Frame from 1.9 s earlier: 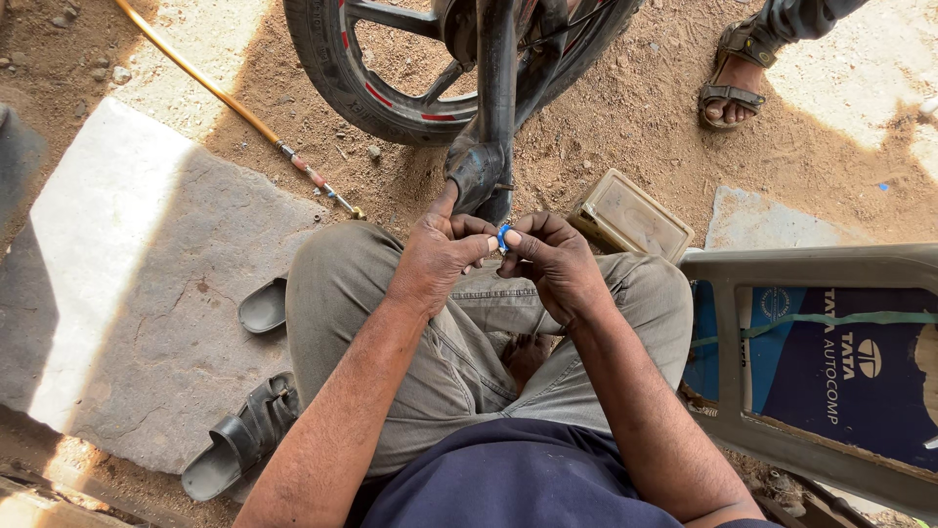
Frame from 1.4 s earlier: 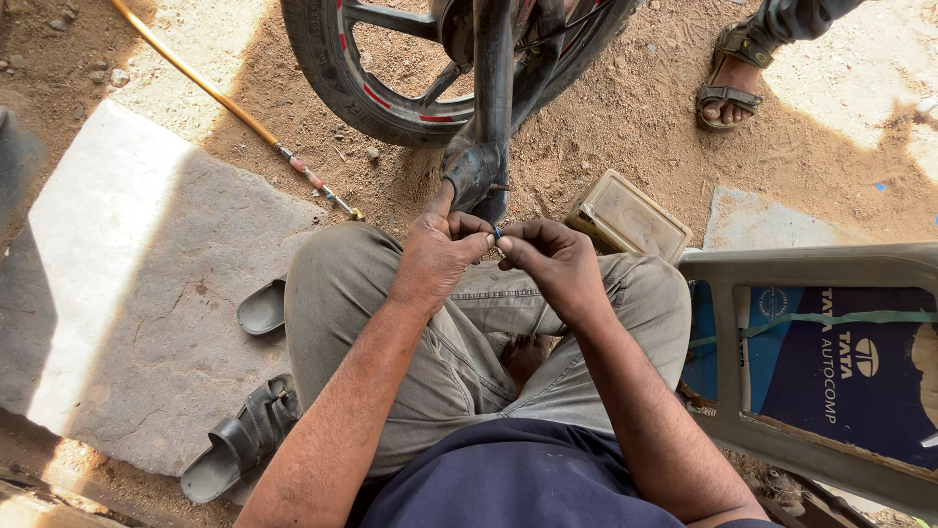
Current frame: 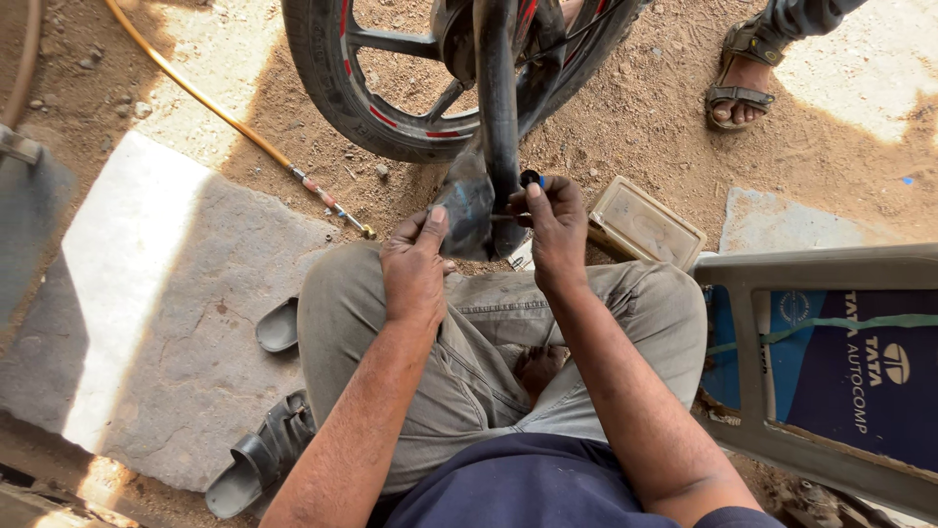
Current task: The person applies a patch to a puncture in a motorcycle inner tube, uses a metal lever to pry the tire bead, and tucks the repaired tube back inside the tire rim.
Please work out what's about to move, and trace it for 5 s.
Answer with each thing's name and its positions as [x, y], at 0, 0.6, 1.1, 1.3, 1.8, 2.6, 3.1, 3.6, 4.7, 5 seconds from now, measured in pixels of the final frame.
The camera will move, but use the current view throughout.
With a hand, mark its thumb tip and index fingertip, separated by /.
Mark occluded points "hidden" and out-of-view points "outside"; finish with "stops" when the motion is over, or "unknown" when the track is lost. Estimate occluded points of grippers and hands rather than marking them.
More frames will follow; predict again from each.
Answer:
small round black tube patch: [529, 179] [504, 158] [503, 159] [503, 157] [519, 150] [575, 191] [514, 235] [495, 243] [482, 243] [481, 236]
blue patch backing film: [541, 182] [514, 161] [514, 163] [516, 161] [531, 155] [589, 185] [523, 228] [507, 236] [489, 244] [494, 231]
left hand: [437, 211]/[445, 212] [437, 205]/[457, 212] [434, 207]/[451, 209] [434, 206]/[452, 207] [441, 208]/[459, 203] [448, 222]/[467, 235] [452, 204]/[453, 244] [457, 211]/[471, 243] [452, 210]/[460, 252] [462, 226]/[477, 226]
right hand: [534, 186]/[537, 187] [505, 164]/[508, 166] [504, 169]/[506, 167] [506, 166]/[506, 163] [521, 161]/[523, 159] [587, 202]/[598, 189] [529, 240]/[527, 230] [510, 247]/[510, 236] [493, 255]/[500, 248] [496, 243]/[501, 236]

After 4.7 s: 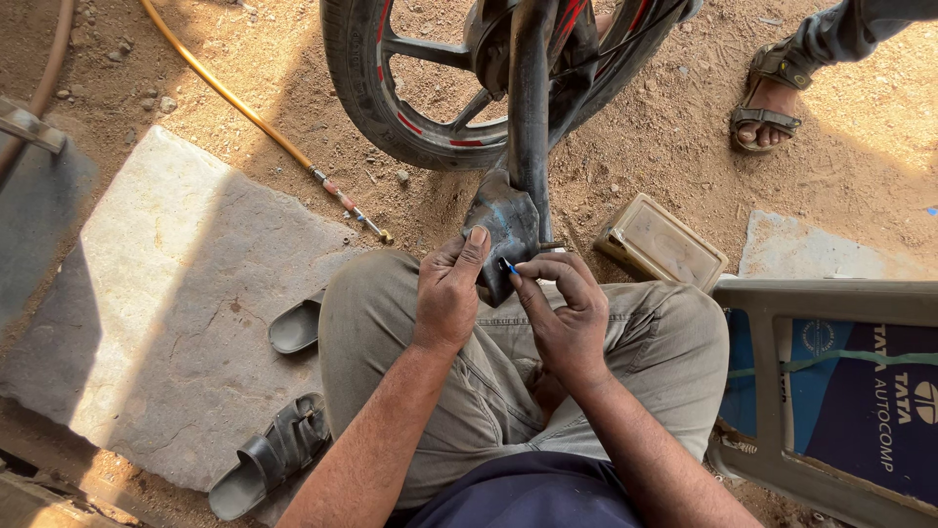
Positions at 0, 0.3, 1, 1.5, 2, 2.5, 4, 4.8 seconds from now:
black rubber inner tube: [507, 213] [505, 213] [497, 210] [500, 202] [499, 208] [499, 210] [598, 262] [486, 260]
small round black tube patch: [504, 267] [504, 260] [500, 254] [497, 252] [504, 251] [497, 245] hidden [462, 294]
blue patch backing film: [511, 268] [517, 255] [508, 247] [509, 244] [518, 239] [549, 220] stops
left hand: [476, 233]/[481, 275] [485, 249]/[500, 249] [492, 256]/[497, 241] [473, 220]/[488, 251] [469, 222]/[495, 234] [465, 221]/[487, 230] [403, 259]/[416, 250] [565, 263]/[587, 305]
right hand: [515, 279]/[523, 273] [519, 267]/[524, 260] [511, 259]/[517, 251] [513, 258]/[519, 253] [520, 255]/[524, 249] [616, 234]/[642, 194] [704, 219]/[675, 185] [573, 297]/[617, 228]

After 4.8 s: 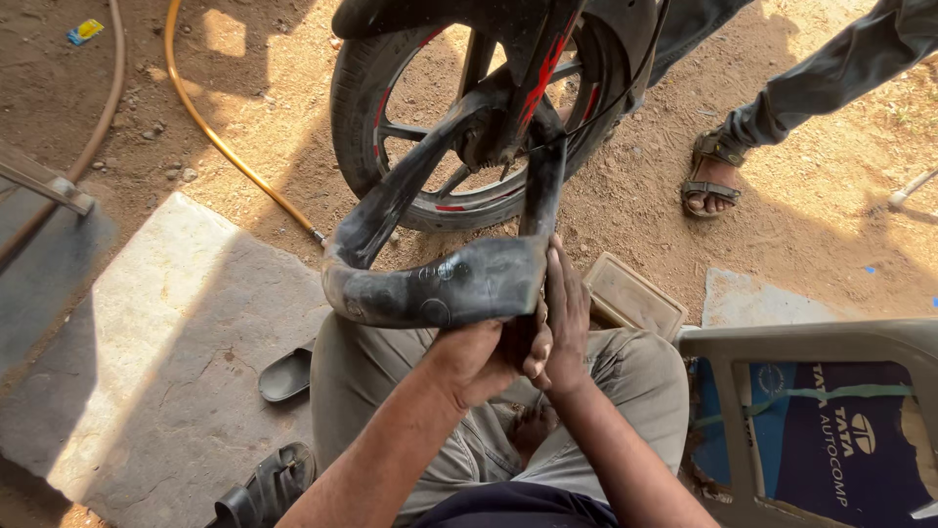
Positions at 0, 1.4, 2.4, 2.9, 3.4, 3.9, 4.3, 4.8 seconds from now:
black rubber inner tube: [454, 282] [460, 107] hidden hidden [506, 148] [423, 133] [414, 142] [416, 150]
metal tire lever: hidden hidden hidden hidden [644, 377] [670, 333] [694, 230] [699, 310]
left hand: [517, 283]/[537, 317] [475, 113]/[466, 112] unknown
right hand: [527, 313]/[554, 253] [519, 94]/[529, 96] [553, 176]/[550, 182] [670, 300]/[666, 302] [618, 393]/[627, 402] [663, 358]/[681, 373] [690, 253]/[702, 252] [689, 318]/[702, 310]

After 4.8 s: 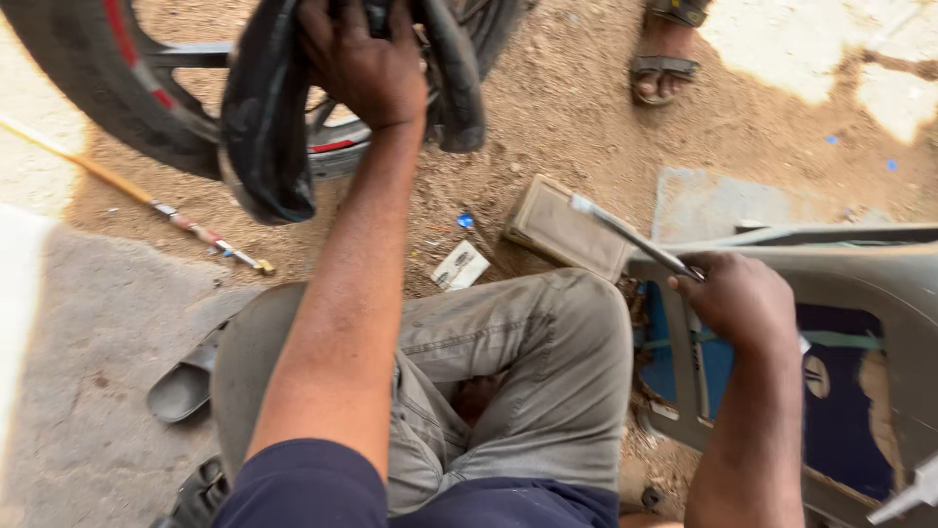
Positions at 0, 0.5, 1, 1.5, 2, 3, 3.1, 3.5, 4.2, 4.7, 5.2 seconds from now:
black rubber inner tube: [278, 88] [275, 64] [265, 50] [274, 57] [267, 50] [260, 44] [257, 45] [265, 67] [254, 62] [247, 47] [260, 57]
metal tire lever: [682, 268] [550, 240] [449, 181] [438, 198] [425, 209] [416, 207] [413, 212] [429, 205] [473, 200] [478, 194] [452, 204]
left hand: [406, 1]/outside [404, 12]/outside [402, 10]/outside [400, 14]/outside [395, 3]/outside [390, 4]/outside [394, 7]/outside [399, 8]/outside [400, 3]/outside [405, 4]/outside [392, 18]/outside
right hand: [671, 282]/[683, 265] [474, 168]/[481, 147] [404, 116]/[388, 91] [384, 110]/[378, 70] [363, 108]/[344, 68] [351, 100]/[342, 61] [344, 120]/[339, 67] [352, 112]/[359, 75] [433, 114]/[420, 80] [448, 107]/[432, 71] [401, 111]/[398, 73]

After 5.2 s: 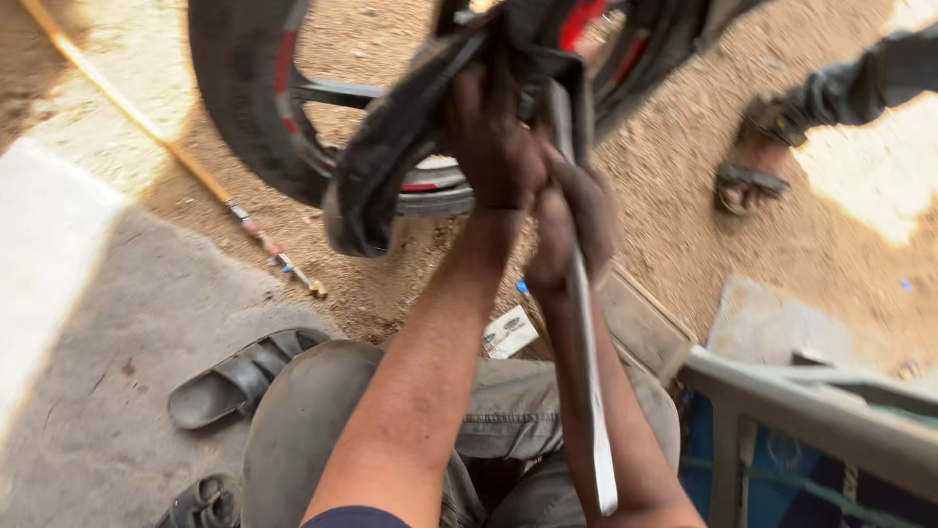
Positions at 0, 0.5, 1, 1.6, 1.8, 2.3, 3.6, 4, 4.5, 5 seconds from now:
black rubber inner tube: [410, 103] [397, 104] [405, 104] [410, 98] [413, 95] [404, 105] [422, 105] [396, 90] [407, 96] [411, 107]
metal tire lever: [582, 298] [530, 289] [523, 282] [546, 295] [533, 266] [554, 263] [616, 289] [594, 301] [664, 327] [635, 272]
left hand: [546, 95]/[498, 43] [551, 89]/[498, 52] [546, 88]/[496, 58] [551, 84]/[505, 49] [555, 85]/[504, 48] [548, 96]/[501, 54] [570, 92]/[513, 45] [531, 89]/[481, 33] [548, 86]/[491, 47] [544, 95]/[490, 48]
right hand: [557, 199]/[558, 159] [505, 191]/[501, 161] [500, 177]/[497, 136] [515, 192]/[509, 156] [509, 180]/[514, 144] [537, 179]/[534, 146] [593, 173]/[575, 148] [559, 183]/[549, 154] [613, 273]/[586, 301] [589, 355]/[579, 349]

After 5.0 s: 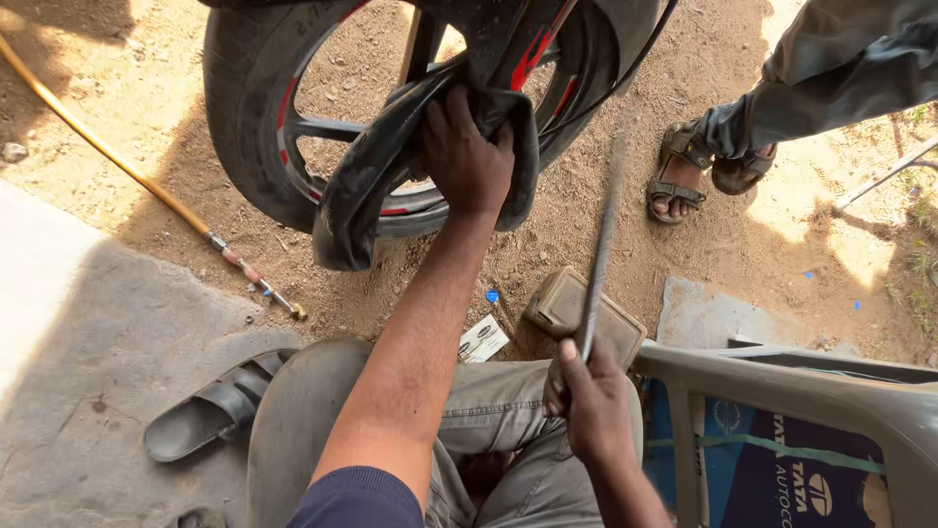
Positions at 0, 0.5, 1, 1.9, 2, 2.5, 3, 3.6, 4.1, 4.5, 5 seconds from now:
metal tire lever: [601, 264] [547, 264] [550, 245] [546, 250] [546, 260] [544, 249] [556, 254] [559, 256] [560, 256] [555, 250] [547, 253]
left hand: [510, 120]/[463, 81] [491, 108]/[461, 79] [490, 102]/[464, 81] [516, 98]/[474, 88] [515, 99]/[473, 85] [515, 100]/[473, 86] [522, 112]/[472, 82] [508, 105]/[461, 81] [494, 98]/[461, 68] [521, 111]/[466, 85] [520, 98]/[460, 84]
right hand: [569, 340]/[560, 337] [558, 350]/[572, 304] [575, 339]/[581, 293] [561, 334]/[573, 292] [560, 334]/[572, 290] [561, 333]/[570, 292] [594, 329]/[578, 290] [599, 326]/[580, 289] [596, 326]/[588, 283] [579, 343]/[585, 297] [567, 346]/[573, 304]

